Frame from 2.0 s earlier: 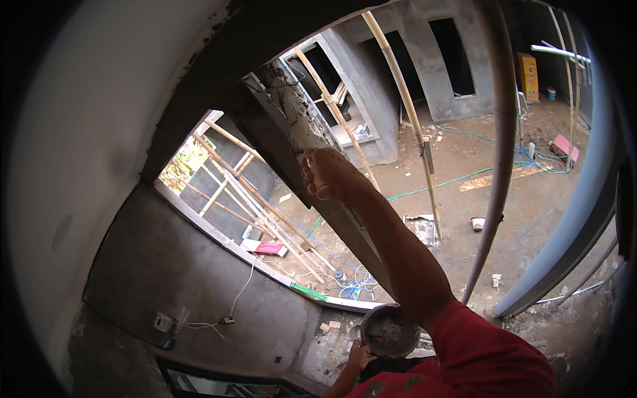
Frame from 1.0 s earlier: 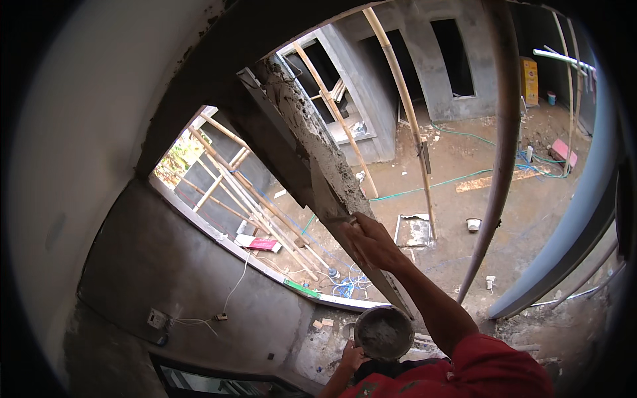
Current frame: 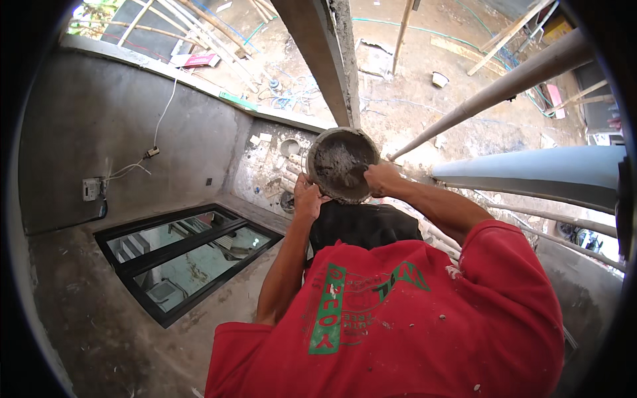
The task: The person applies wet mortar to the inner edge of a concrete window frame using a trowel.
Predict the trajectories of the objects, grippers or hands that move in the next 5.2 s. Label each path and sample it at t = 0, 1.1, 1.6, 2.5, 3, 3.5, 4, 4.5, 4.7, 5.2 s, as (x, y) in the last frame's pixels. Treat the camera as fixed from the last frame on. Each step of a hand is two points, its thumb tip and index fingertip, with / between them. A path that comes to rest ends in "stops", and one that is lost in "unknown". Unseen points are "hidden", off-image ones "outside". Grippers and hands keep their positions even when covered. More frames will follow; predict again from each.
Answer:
pointed trowel with wooden handle: (356, 176) outside outside hidden hidden hidden hidden outside hidden outside
small bucket of mortar: (342, 164) (326, 156) (315, 161) (320, 157) (330, 155) (327, 154) (323, 154) (315, 155) (312, 155) (309, 151)
left hand: (320, 188)/(314, 177) (303, 183)/(298, 172) (313, 193)/(310, 184) (303, 182)/(304, 170) (308, 177)/(302, 167) (307, 177)/(303, 167) (304, 179)/(307, 170) (298, 178)/(300, 169) (298, 180)/(300, 170) (297, 183)/(302, 170)
right hand: (373, 186)/(376, 182) outside outside unknown

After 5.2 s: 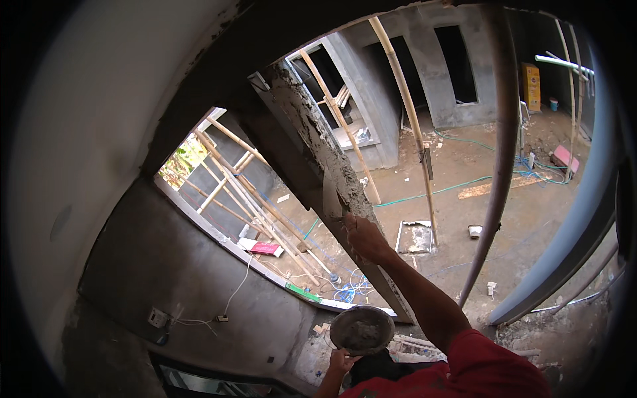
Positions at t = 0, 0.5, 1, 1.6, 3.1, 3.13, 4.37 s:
pointed trowel with wooden handle: (333, 206) (302, 156) (327, 184) (308, 176) (400, 324) (400, 324) (368, 229)
small bucket of mortar: (361, 331) (371, 331) (375, 333) (366, 332) (383, 334) (383, 334) (370, 329)
left hand: (352, 356)/(356, 346) (357, 351)/(352, 344) (359, 352)/(354, 345) (354, 350)/(351, 344) (368, 353)/(363, 345) (369, 352)/(363, 344) (354, 346)/(349, 341)
right hand: (348, 210)/(348, 232) (319, 160)/(314, 182) (341, 190)/(345, 207) (334, 177)/(327, 204) (411, 330)/(414, 329) (410, 331)/(413, 331) (393, 270)/(375, 264)

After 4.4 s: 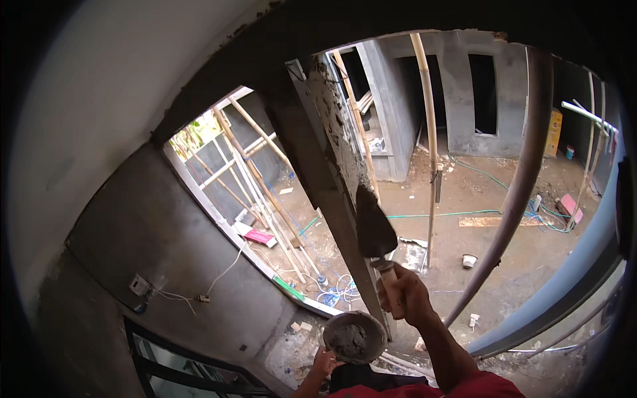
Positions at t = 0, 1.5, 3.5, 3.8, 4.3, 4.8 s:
pointed trowel with wooden handle: (377, 241) (330, 110) (330, 184) (375, 295) (370, 361) (386, 332)
small bucket of mortar: (354, 338) (357, 344) (351, 346) (356, 344) (366, 347) (375, 348)
left hand: (336, 352)/(331, 347) (339, 360)/(338, 353) (333, 361)/(329, 356) (338, 359)/(332, 353) (347, 362)/(344, 352) (351, 365)/(355, 353)
right hand: (394, 286)/(377, 277) (352, 114)/(339, 139) (351, 185)/(336, 208) (378, 313)/(385, 316) (385, 363)/(388, 362) (386, 355)/(390, 353)

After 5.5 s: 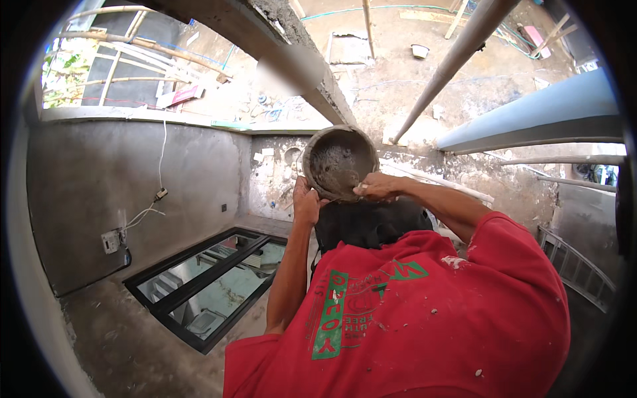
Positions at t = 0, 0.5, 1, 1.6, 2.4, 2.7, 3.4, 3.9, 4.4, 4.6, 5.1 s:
pointed trowel with wooden handle: (348, 186) (352, 138) (398, 41) (322, 74) (258, 57) (302, 58) (299, 41) (267, 49) (251, 39) (259, 51) (258, 13)
small bucket of mortar: (340, 163) (325, 170) (306, 191) (317, 190) (316, 186) (323, 186) (320, 185) (321, 186) (320, 182) (322, 181) (324, 179)
left hand: (319, 193)/(315, 176) (304, 195)/(306, 181) (296, 221)/(293, 204) (298, 219)/(295, 204) (300, 215)/(296, 200) (303, 216)/(299, 201) (302, 216)/(298, 202) (302, 212)/(299, 200) (306, 207)/(300, 195) stops
right hand: (357, 190)/(378, 197) (369, 154)/(369, 164) (353, 49)/(367, 43) (321, 91)/(315, 99) (292, 57)/(290, 91) (319, 59)/(325, 80) (314, 43)/(303, 63) (300, 45)/(288, 75) (277, 40)/(265, 75) (292, 52)/(280, 84) (285, 16)/(276, 50)

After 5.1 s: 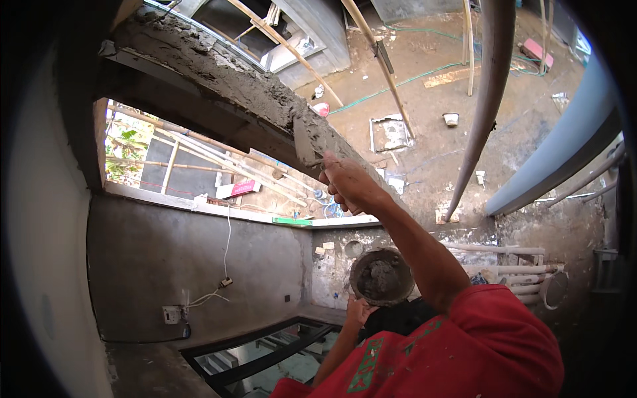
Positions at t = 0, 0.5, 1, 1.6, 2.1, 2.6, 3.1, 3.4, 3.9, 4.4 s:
pointed trowel with wooden handle: (308, 152) (338, 147) (408, 242) (403, 293) (381, 211) (325, 144) (323, 146) (313, 174) (283, 137) (311, 156)
left hand: (367, 301)/(361, 291) (368, 304)/(362, 294) (368, 293)/(364, 285) (375, 295)/(372, 285) (370, 289)/(365, 282) (365, 306)/(363, 293) (366, 297)/(358, 289) stops
right hand: (330, 156)/(328, 184) (351, 150)/(354, 175) (422, 254)/(431, 247) (417, 295)/(424, 291) (403, 234)/(392, 230) (335, 174)/(339, 153) (341, 150)/(333, 169) (330, 179)/(326, 197) (290, 143)/(295, 162) (320, 172)/(332, 168)

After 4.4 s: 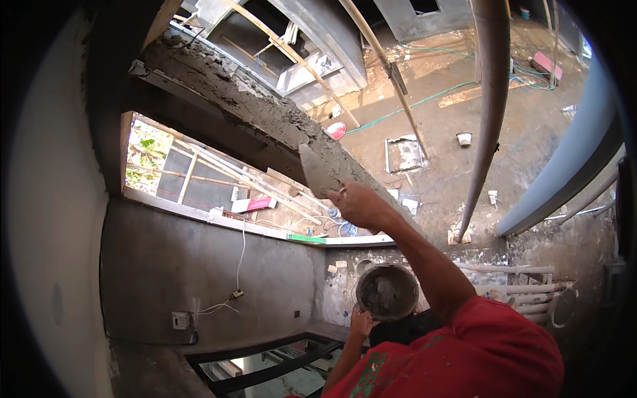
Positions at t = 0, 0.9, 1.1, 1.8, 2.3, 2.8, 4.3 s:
pointed trowel with wooden handle: (321, 179) (381, 241) (399, 272) (406, 304) (405, 282) (385, 83) (312, 176)
small bucket of mortar: (386, 293) (377, 286) (387, 282) (395, 285) (395, 283) (390, 290) (385, 291)
left hand: (371, 314)/(364, 304) (361, 306)/(357, 300) (370, 295)/(368, 288) (378, 303)/(377, 291) (382, 303)/(379, 298) (380, 318)/(378, 311) (368, 310)/(363, 304)
right hand: (330, 194)/(341, 191) (390, 254)/(400, 255) (430, 277)/(422, 268) (428, 305)/(428, 306) (425, 289)/(431, 291) (371, 127)/(364, 106) (331, 173)/(330, 198)

